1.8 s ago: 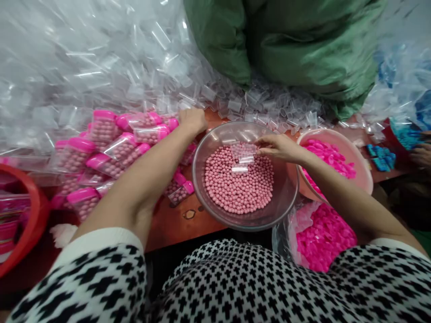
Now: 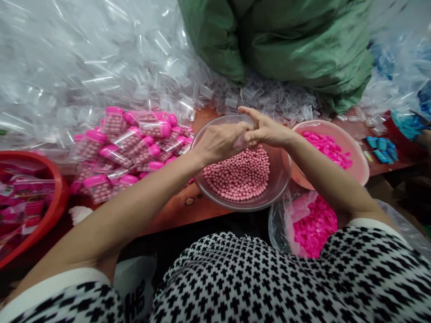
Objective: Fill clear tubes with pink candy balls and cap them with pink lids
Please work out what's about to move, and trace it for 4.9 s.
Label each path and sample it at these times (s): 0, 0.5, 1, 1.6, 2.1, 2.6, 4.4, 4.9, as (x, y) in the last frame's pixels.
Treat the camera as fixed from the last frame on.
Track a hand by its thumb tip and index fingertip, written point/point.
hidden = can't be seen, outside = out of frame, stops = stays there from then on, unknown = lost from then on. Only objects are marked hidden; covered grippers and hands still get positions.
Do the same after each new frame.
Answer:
clear plastic tube: (238, 141) (227, 137) (233, 139) (221, 128) (210, 126) (219, 131) hidden (226, 148)
left hand: (246, 145)/(247, 131) (230, 143)/(235, 116) (241, 146)/(245, 116) (237, 133)/(221, 97) (228, 133)/(208, 94) (233, 137)/(217, 103) unknown
right hand: (239, 136)/(236, 113) (247, 143)/(246, 141) (238, 144)/(244, 141) (231, 128)/(240, 133) (226, 143)/(235, 133) (242, 147)/(244, 132) (226, 175)/(224, 157) (224, 165)/(221, 139)

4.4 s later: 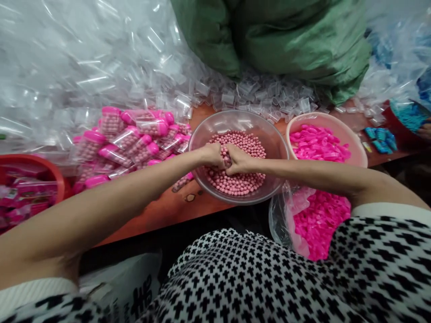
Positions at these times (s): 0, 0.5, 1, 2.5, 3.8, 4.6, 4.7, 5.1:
clear plastic tube: hidden (224, 143) (219, 150) (236, 151) (238, 145) (230, 146) stops
right hand: (226, 171)/(222, 153) (223, 161)/(219, 135) (223, 160)/(220, 134) (249, 165)/(244, 160) (287, 123)/(287, 122) (312, 134)/(313, 135) (320, 127)/(319, 128) (253, 140)/(245, 136)

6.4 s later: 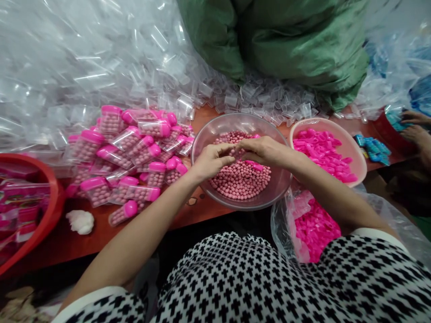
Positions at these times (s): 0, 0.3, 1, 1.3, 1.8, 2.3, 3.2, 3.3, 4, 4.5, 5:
clear plastic tube: (235, 153) (229, 148) (232, 151) (234, 153) (233, 155) (233, 149) (131, 117) (126, 119) (109, 129) stops
clear plastic tube: hidden hidden hidden hidden hidden hidden (227, 154) (227, 155) (223, 154) (219, 159) (229, 172)
pink lid: hidden (244, 154) (249, 136) (240, 147) (237, 150) (240, 142) (137, 99) (134, 104) (123, 120) stops
left hand: (239, 160)/(240, 153) (234, 148)/(232, 139) unknown
right hand: (242, 155)/(237, 155) (249, 157)/(248, 156) (244, 139)/(241, 136) (238, 152)/(240, 149) (235, 152)/(239, 152) (259, 138)/(249, 138) (223, 154)/(232, 149) (230, 160)/(233, 154) (232, 161)/(223, 159) (226, 170)/(227, 170) (233, 180)/(222, 173)

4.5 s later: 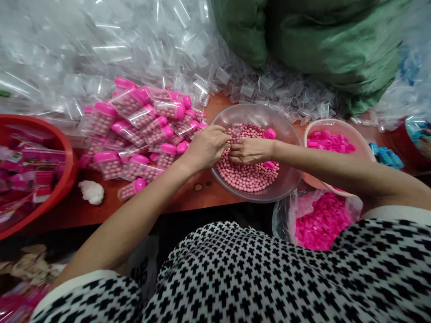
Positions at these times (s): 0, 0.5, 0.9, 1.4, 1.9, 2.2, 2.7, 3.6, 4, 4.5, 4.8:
clear plastic tube: (230, 149) (239, 163) (250, 142) (252, 147) (246, 139) (247, 138) (252, 146) (246, 143) (242, 149) (246, 146) (239, 138)
pink lid: hidden hidden hidden hidden (266, 155) (263, 155) (263, 133) (253, 132) (247, 142) (252, 142) (245, 130)
left hand: (227, 143)/(231, 143) (228, 142)/(236, 139) (256, 149)/(255, 143) (258, 154)/(256, 148) (253, 140)/(249, 131) (255, 136)/(249, 132) (261, 148)/(259, 146) (251, 147)/(255, 145) (240, 152)/(243, 157) (250, 149)/(250, 151) (246, 141)/(247, 140)
right hand: (235, 161)/(236, 162) (242, 172)/(232, 163) (253, 152)/(251, 135) (255, 157)/(257, 149) (269, 164)/(267, 157) (270, 162)/(269, 162) (260, 144)/(263, 145) (250, 144)/(255, 145) (247, 154)/(252, 154) (249, 149)/(237, 130) (238, 155)/(242, 118)

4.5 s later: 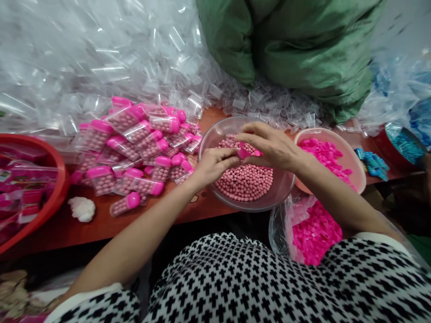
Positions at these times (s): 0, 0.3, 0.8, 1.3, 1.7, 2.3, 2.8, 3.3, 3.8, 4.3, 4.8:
clear plastic tube: (239, 156) (232, 149) (230, 144) (129, 111) (134, 116) stops
clear plastic tube: hidden hidden hidden (240, 154) (241, 152) (251, 152) (249, 155) (242, 148) (240, 148) (239, 150) (244, 154)
pink lid: (244, 153) (238, 141) (234, 133) (131, 100) (136, 104) stops
pink lid: hidden hidden hidden hidden hidden hidden hidden (259, 155) (253, 152) (257, 143) (251, 150)
left hand: (243, 159)/(243, 161) (238, 152)/(239, 151) (235, 142)/(233, 139) (139, 106)/(142, 102) (214, 131)/(214, 120) (254, 160)/(252, 154) (250, 161)/(251, 157) (251, 149)/(244, 146) (250, 147)/(243, 146) (249, 150)/(245, 147) (249, 156)/(250, 150)
right hand: (242, 159)/(230, 142) (232, 165)/(233, 130) (228, 160)/(234, 122) (240, 160)/(241, 149) (243, 155)/(246, 152) (253, 160)/(250, 152) (255, 163)/(255, 160) (262, 163)/(261, 161) (253, 156)/(249, 150) (255, 148)/(254, 137) (250, 157)/(250, 152)

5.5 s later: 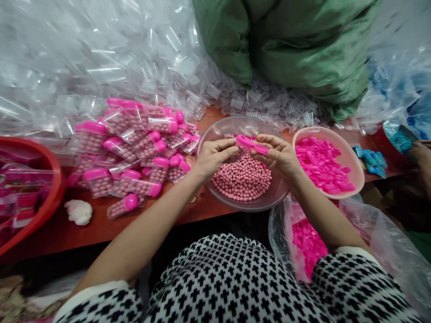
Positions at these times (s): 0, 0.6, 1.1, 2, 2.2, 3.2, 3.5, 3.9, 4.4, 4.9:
clear plastic tube: (240, 151) (244, 156) (240, 158) (111, 121) hidden hidden hidden hidden hidden hidden
pink lid: (245, 143) (250, 149) (246, 152) (116, 105) hidden hidden hidden hidden hidden hidden
pink lid: hidden hidden hidden hidden hidden hidden (258, 145) (255, 145) (248, 141) (240, 146)
left hand: (244, 149)/(243, 142) (247, 154)/(249, 150) (246, 155)/(249, 150) (103, 107)/(112, 111) unknown
right hand: (267, 151)/(259, 138) (249, 145)/(244, 149) (247, 148)/(245, 151) (233, 143)/(235, 145) (227, 151)/(228, 142) (241, 157)/(244, 149) (254, 149)/(257, 145) (260, 153)/(259, 153) (248, 145)/(250, 143) (239, 149)/(238, 144)

